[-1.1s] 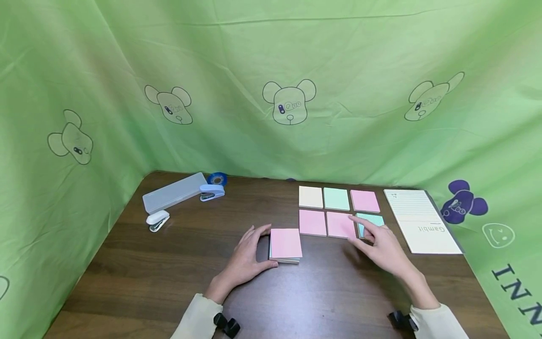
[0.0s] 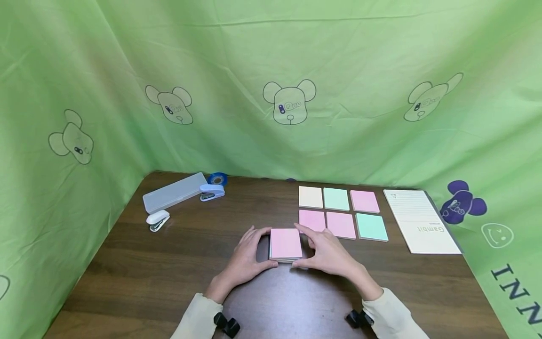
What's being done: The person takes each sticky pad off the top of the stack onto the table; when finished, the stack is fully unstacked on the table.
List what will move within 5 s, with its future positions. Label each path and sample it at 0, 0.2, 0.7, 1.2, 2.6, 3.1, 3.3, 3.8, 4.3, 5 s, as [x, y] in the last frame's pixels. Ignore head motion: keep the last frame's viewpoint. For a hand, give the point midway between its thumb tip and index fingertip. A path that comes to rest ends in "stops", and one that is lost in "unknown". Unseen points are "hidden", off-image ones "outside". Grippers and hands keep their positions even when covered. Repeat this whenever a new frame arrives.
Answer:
pink sticky pad: [286, 243] [286, 244] [297, 247] [319, 250] [312, 255] stops
mint green sticky pad: hidden hidden [283, 245] [283, 245] [283, 245] [283, 245] [283, 245] [284, 245] [285, 247] [325, 251]
right hand: [297, 246] [298, 247] [310, 253] [331, 255] [322, 255] [302, 248] [296, 248] [293, 249] [296, 249] [333, 254]

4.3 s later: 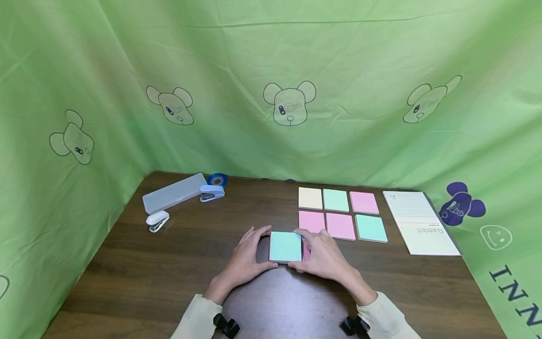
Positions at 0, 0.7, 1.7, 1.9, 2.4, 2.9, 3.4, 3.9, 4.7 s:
mint green sticky pad: [285, 247] [325, 251] [350, 256] stops
pale yellow sticky pad: hidden [284, 247] [284, 247] [284, 247] [284, 247] [284, 247] [284, 247] [284, 247] [289, 221]
right hand: [296, 250] [333, 255] [358, 260] [359, 261] [349, 257] [320, 252] [297, 251] [294, 250] [300, 225]

